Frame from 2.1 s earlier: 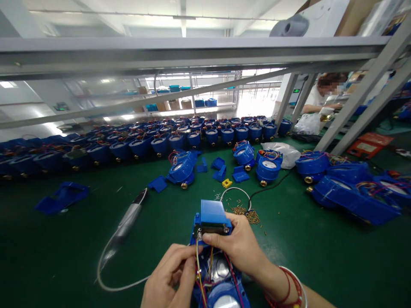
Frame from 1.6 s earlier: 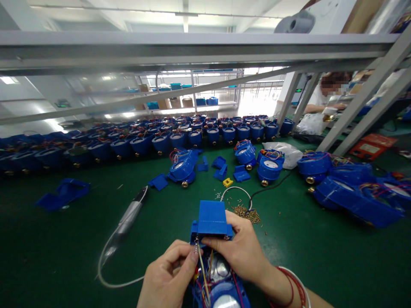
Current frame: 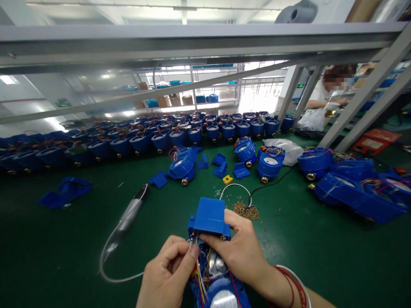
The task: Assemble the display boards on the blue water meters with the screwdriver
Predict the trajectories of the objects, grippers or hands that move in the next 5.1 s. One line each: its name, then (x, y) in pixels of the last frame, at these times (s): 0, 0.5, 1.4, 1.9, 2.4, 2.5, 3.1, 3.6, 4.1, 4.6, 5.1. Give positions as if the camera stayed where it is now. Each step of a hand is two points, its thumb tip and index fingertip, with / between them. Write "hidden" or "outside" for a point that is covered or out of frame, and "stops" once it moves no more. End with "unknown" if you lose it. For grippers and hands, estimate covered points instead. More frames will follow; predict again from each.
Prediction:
display board in blue holder: (209, 221) (211, 221) (211, 222) (212, 224) (213, 226) (212, 226) (203, 226) (204, 230) (200, 241) (208, 227) (215, 237)
blue water meter with white dial: (218, 279) (218, 279) (218, 279) (218, 279) (218, 279) (218, 279) (218, 279) (229, 288) (232, 295) (231, 290) (233, 289)
left hand: (198, 242)/(197, 264) (201, 245)/(197, 269) (207, 247)/(204, 261) (203, 243)/(200, 246) (202, 249)/(204, 203) (202, 249)/(203, 204) (201, 243)/(194, 211) (193, 246)/(195, 221) (177, 261)/(188, 249) (203, 243)/(196, 215) (212, 255)/(206, 217)
right hand: (200, 234)/(202, 228) (203, 236)/(205, 229) (203, 239)/(203, 229) (205, 239)/(203, 227) (205, 239)/(204, 225) (206, 241)/(203, 226) (225, 217)/(216, 218) (212, 260)/(205, 255) (216, 271)/(212, 266) (209, 268)/(211, 245) (223, 289)/(210, 229)

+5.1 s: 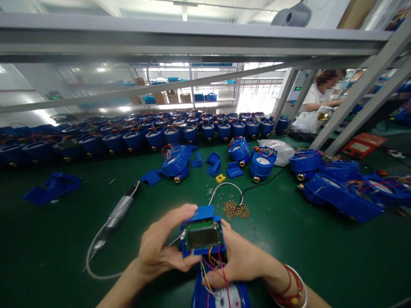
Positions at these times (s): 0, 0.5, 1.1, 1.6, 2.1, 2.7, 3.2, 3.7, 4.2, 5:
display board in blue holder: (202, 233) (202, 230) (186, 231) (192, 241) (189, 246) (191, 248) (193, 248) (192, 251) (191, 249) (182, 243)
blue water meter with white dial: (217, 282) (211, 279) (191, 282) (192, 286) (190, 288) (191, 288) (191, 291) (191, 294) (192, 293) (192, 304)
left hand: (199, 251)/(193, 213) (196, 246)/(190, 211) (185, 251)/(176, 218) (189, 263)/(181, 223) (186, 266)/(181, 223) (171, 275)/(161, 253) (170, 264)/(179, 264) (140, 289)/(156, 219) (185, 271)/(182, 226) (176, 266)/(167, 228)
right hand: (207, 282)/(198, 226) (214, 232)/(198, 241) (197, 264)/(183, 242) (183, 289)/(174, 248) (178, 286)/(190, 207) (178, 283)/(187, 222) (179, 288)/(189, 222) (179, 281)/(188, 223) (179, 282)/(193, 213) (188, 268)/(194, 273)

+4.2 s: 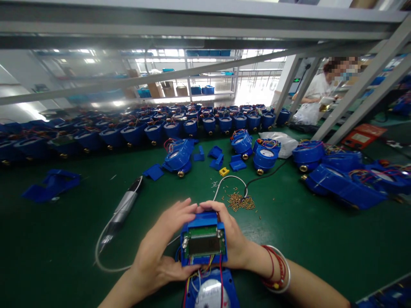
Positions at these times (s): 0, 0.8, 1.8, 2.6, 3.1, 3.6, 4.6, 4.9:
display board in blue holder: (204, 240) (195, 234) (194, 238) (192, 235) (193, 238) (193, 241) (192, 234) (191, 236)
blue water meter with white dial: (209, 281) (211, 290) (211, 296) (214, 292) (214, 291) (215, 286) (224, 282) (218, 285)
left hand: (198, 260)/(193, 218) (190, 256)/(180, 220) (181, 259)/(182, 235) (177, 258)/(178, 226) unknown
right hand: (195, 270)/(203, 205) (204, 257)/(208, 262) (209, 267)/(207, 260) (203, 262)/(207, 267) (198, 269)/(205, 264) (203, 266)/(207, 226) (206, 259)/(213, 219) (201, 259)/(206, 260)

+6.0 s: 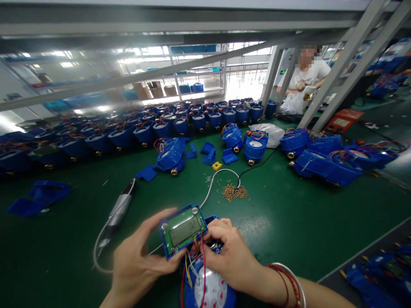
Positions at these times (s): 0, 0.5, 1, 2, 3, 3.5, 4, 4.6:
display board in blue holder: (184, 231) (184, 232) (189, 239) (192, 237) (199, 233) (199, 232) (190, 232) (190, 233)
blue water meter with white dial: (208, 273) (209, 272) (213, 270) (210, 269) (214, 250) (211, 265) (208, 279) (210, 275)
left hand: (182, 244)/(169, 212) (180, 246)/(169, 214) (186, 254)/(180, 219) (193, 245)/(183, 222) (205, 246)/(202, 219) (203, 242)/(202, 215) (192, 241)/(187, 215) (195, 247)/(188, 218)
right hand: (201, 248)/(198, 253) (193, 251)/(200, 248) (198, 254)/(203, 199) (197, 253)/(199, 210) (204, 241)/(202, 221) (203, 243)/(206, 218) (202, 271)/(202, 207) (206, 271)/(205, 276)

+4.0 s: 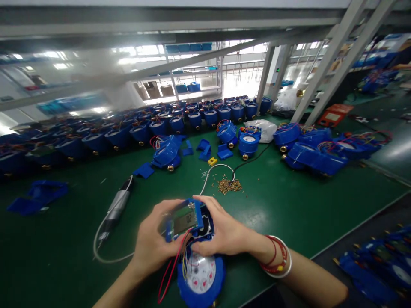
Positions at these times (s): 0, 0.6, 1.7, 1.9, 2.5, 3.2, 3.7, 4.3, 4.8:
display board in blue holder: (184, 220) (182, 219) (182, 218) (180, 220) (180, 220) (183, 217) (185, 219) (189, 221) (197, 221)
left hand: (185, 228)/(180, 204) (188, 233)/(179, 205) (184, 226)/(180, 203) (182, 226)/(177, 204) (181, 228)/(177, 205) (185, 222)/(182, 202) (186, 226)/(181, 206) (191, 228)/(184, 206) (202, 233)/(196, 206)
right hand: (194, 253)/(195, 197) (193, 245)/(195, 254) (199, 214)/(204, 219) (197, 215)/(203, 219) (199, 217)/(203, 219) (200, 212)/(199, 211) (201, 216)/(197, 221) (191, 248)/(198, 231) (204, 234)/(191, 199)

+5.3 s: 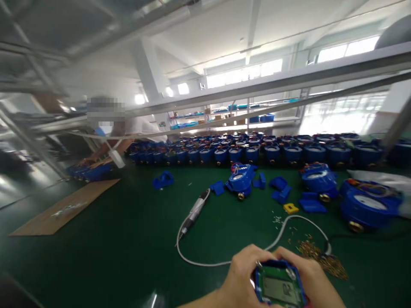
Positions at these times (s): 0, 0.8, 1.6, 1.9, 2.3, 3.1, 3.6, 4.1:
display board in blue holder: (280, 287) (273, 278) (271, 277) (276, 279) (274, 282) (274, 285) stops
left hand: outside/(278, 265) (277, 297)/(274, 259) (274, 293)/(270, 256) (278, 302)/(271, 255) outside/(271, 256) (276, 298)/(272, 260) (276, 299)/(274, 263) (275, 295)/(271, 259)

